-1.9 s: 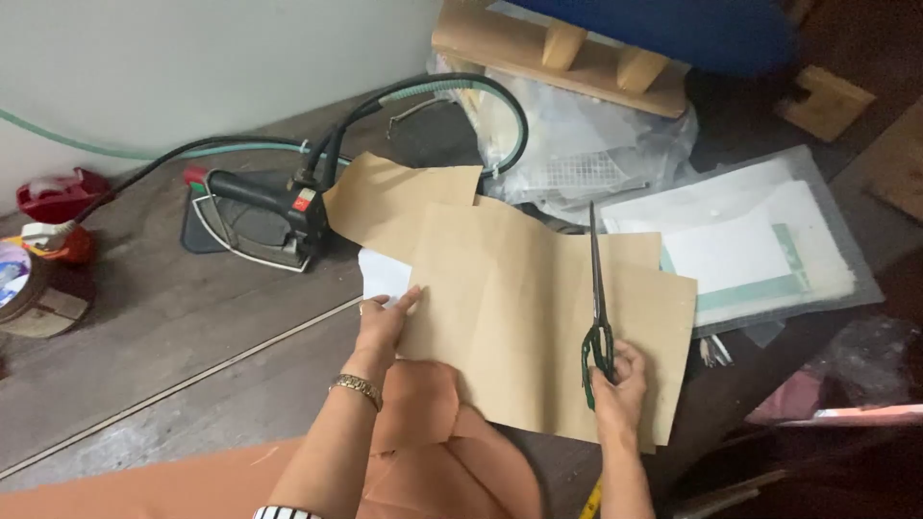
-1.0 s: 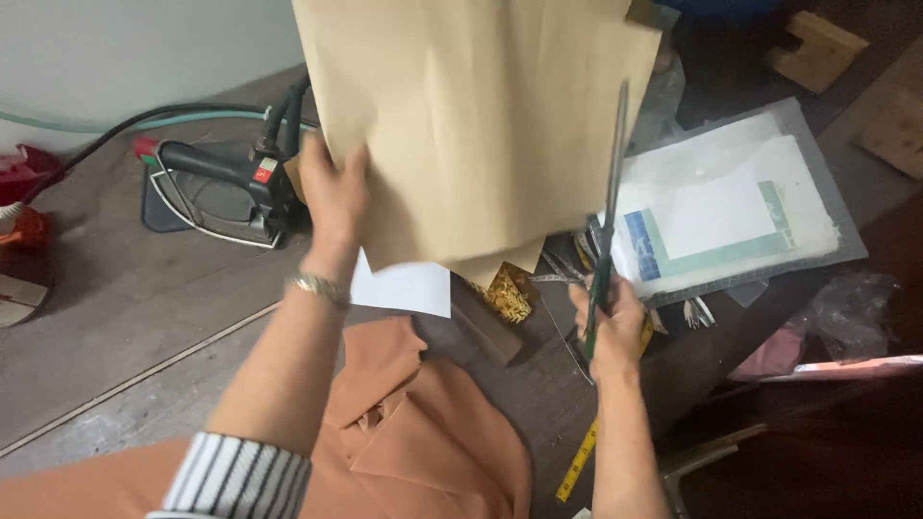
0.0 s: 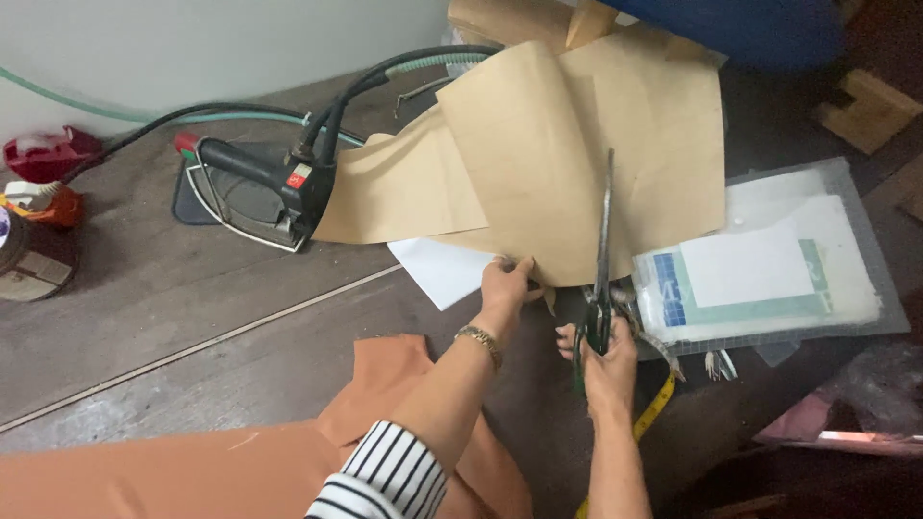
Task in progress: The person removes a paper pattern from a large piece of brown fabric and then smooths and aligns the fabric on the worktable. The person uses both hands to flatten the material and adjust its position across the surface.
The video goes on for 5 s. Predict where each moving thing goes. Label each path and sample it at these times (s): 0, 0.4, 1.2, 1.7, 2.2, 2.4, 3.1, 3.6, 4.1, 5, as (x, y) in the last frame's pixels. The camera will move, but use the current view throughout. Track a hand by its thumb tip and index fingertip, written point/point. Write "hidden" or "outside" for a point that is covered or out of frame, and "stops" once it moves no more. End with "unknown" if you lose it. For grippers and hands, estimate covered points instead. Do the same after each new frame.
large brown pattern paper sheet: (577, 159) (591, 153) (83, 56) outside outside outside (138, 141) hidden hidden hidden
black tailor scissors: (601, 281) (531, 320) (417, 318) (417, 318) (404, 335) stops
large brown fabric piece: (267, 469) (267, 469) (267, 469) (267, 469) (267, 469) (267, 469) (267, 469) (267, 469) outside outside
left hand: (529, 258)/(525, 258) (493, 239)/(482, 232) outside outside outside outside (13, 154)/(33, 153) (111, 217)/(110, 224) outside/(252, 487) outside/(263, 468)
right hand: (573, 329)/(581, 327) (548, 371)/(557, 370) (465, 335)/(485, 312) (487, 302)/(518, 283) (506, 351)/(511, 351) (513, 372)/(514, 367) (501, 413)/(501, 406) (411, 359)/(430, 336) (378, 418)/(391, 355) (488, 398)/(473, 398)

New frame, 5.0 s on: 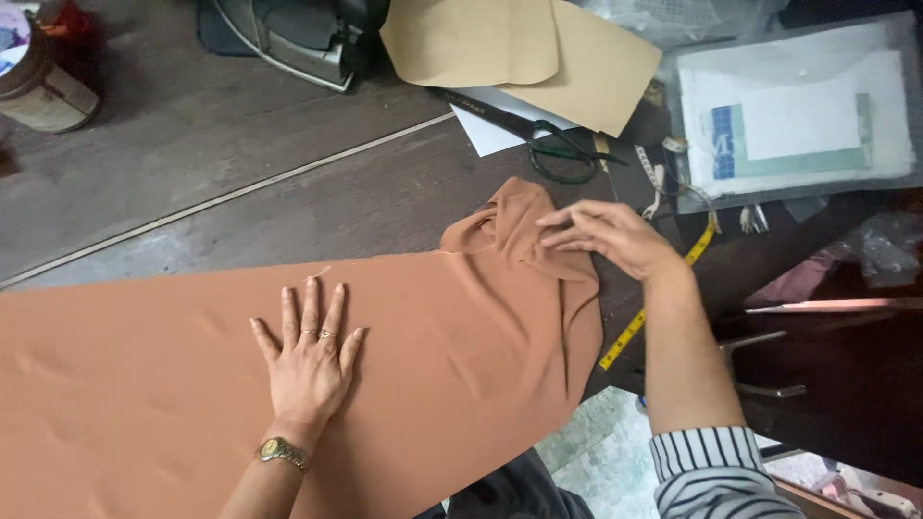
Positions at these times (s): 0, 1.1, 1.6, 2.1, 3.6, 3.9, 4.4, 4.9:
large brown fabric piece: (288, 389) (327, 378) (304, 375) (309, 387) (327, 373) (338, 373) (356, 366) (388, 345)
left hand: (361, 334)/(344, 289) (359, 334)/(341, 287) (362, 332)/(342, 284) (361, 331)/(344, 286) (359, 332)/(341, 284) (360, 333)/(342, 285) (361, 335)/(344, 285) (550, 256)/(528, 236)
right hand: (571, 213)/(550, 219) (667, 154)/(677, 171) (631, 249)/(626, 252) (643, 268)/(648, 277) (637, 213)/(652, 224) (623, 203)/(606, 206) (629, 230)/(617, 234) (615, 270)/(626, 268)

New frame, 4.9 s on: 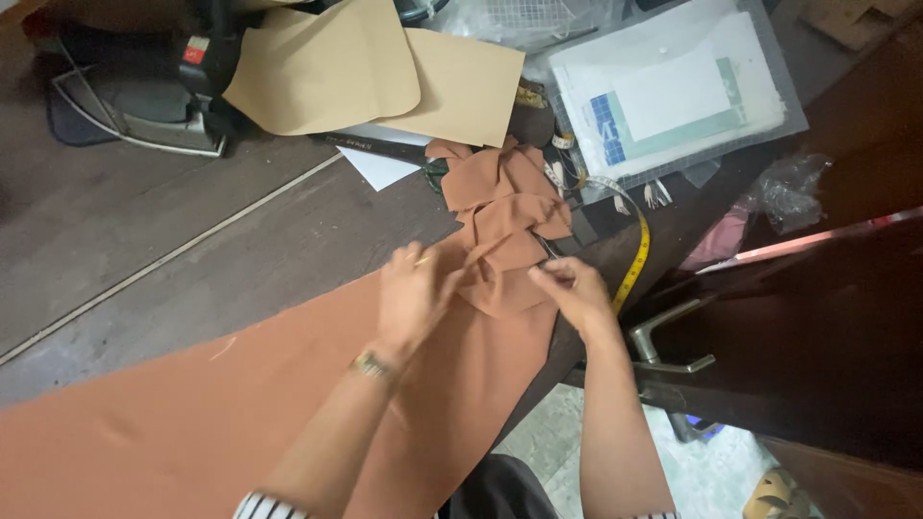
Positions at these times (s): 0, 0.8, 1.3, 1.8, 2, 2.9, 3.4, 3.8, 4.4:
large brown fabric piece: (296, 411) (320, 394) (320, 396) (306, 401) (304, 403) (305, 403) (306, 405) (319, 398) (325, 397)
left hand: (462, 274)/(440, 259) (512, 176)/(506, 176) (501, 176)/(500, 172) (451, 298)/(450, 262) (458, 309)/(450, 268) (452, 307)/(445, 300) (416, 304)/(410, 288) (445, 304)/(446, 288) (443, 302)/(448, 284)
right hand: (532, 272)/(546, 267) (584, 281)/(585, 285) (565, 273)/(570, 282) (549, 246)/(557, 245) (583, 239)/(591, 239) (522, 256)/(508, 245) (511, 245)/(492, 238) (618, 240)/(621, 232) (625, 262)/(628, 257)

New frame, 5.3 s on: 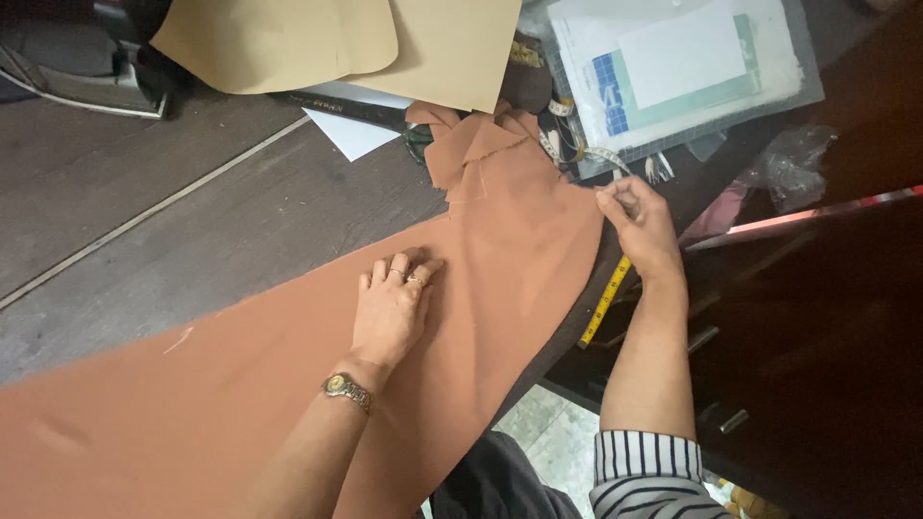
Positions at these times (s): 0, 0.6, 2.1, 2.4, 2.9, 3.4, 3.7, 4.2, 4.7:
large brown fabric piece: (296, 401) (288, 402) (290, 402) (293, 398) (283, 413) (231, 447) (227, 450) stops
left hand: (427, 294)/(437, 271) (426, 292)/(437, 268) (429, 298)/(437, 271) (433, 303)/(438, 279) (411, 306)/(413, 285) (311, 387)/(306, 367) (257, 384)/(243, 368) (266, 373)/(257, 346) (270, 362)/(259, 339)
right hand: (601, 194)/(601, 191) (597, 186)/(602, 189) (512, 130)/(514, 126) (497, 199)/(482, 188) (475, 232)/(451, 226) (417, 280)/(404, 269) (419, 297)/(408, 276) stops

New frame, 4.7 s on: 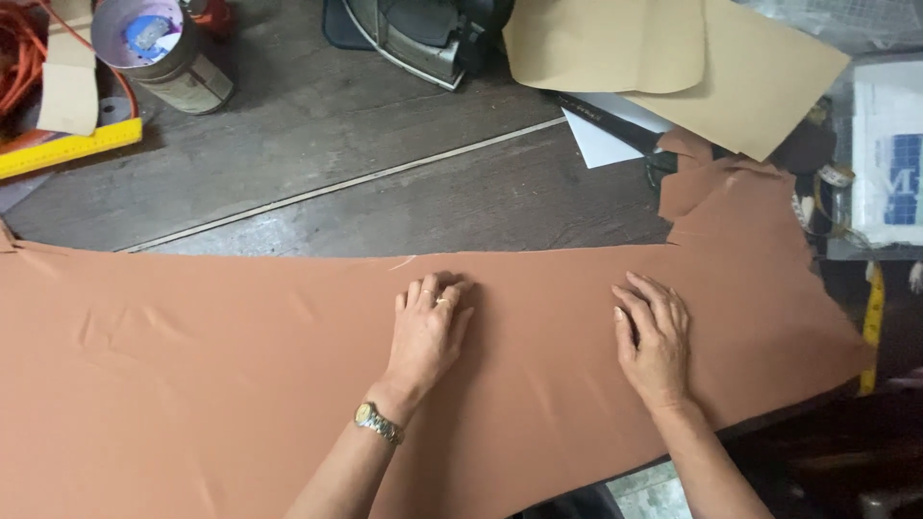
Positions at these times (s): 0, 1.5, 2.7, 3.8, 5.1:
large brown fabric piece: (411, 375) (311, 385) (253, 370) (165, 381) (142, 380)
left hand: (468, 318)/(467, 294) (287, 334)/(287, 315) (263, 314)/(270, 302) (186, 318)/(192, 304) (110, 302)/(117, 290)
right hand: (617, 312)/(613, 291) (472, 306)/(462, 300) (336, 320)/(321, 319) (297, 327)/(284, 327) (304, 327)/(295, 326)

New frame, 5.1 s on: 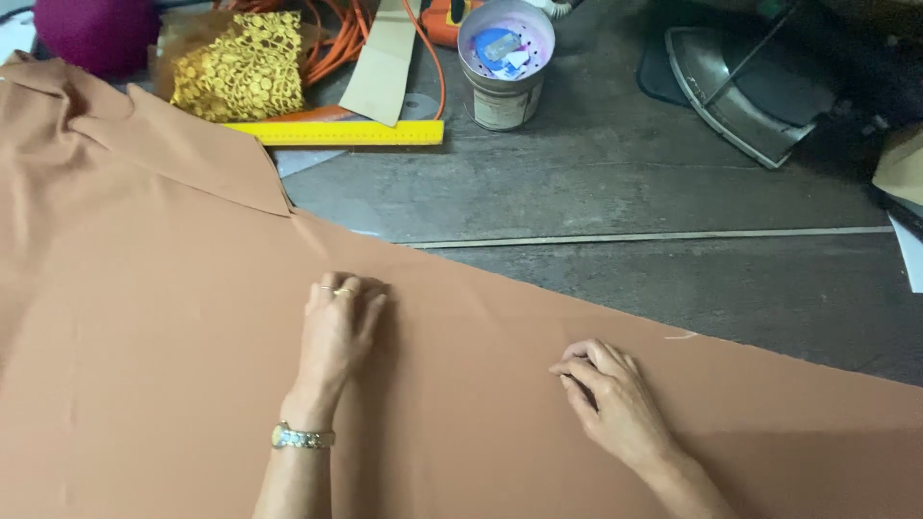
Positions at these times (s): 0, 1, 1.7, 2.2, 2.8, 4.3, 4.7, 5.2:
large brown fabric piece: (397, 389) (583, 425) (678, 457) (712, 454) (741, 450) (666, 450) (523, 480) (235, 465)
left hand: (379, 298)/(381, 286) (591, 401)/(598, 338) (673, 426)/(686, 361) outside outside outside (649, 463)/(649, 412) outside/(81, 516)
right hand: (567, 380)/(552, 375) (616, 433)/(624, 388) outside outside outside outside outside (407, 407)/(414, 417)

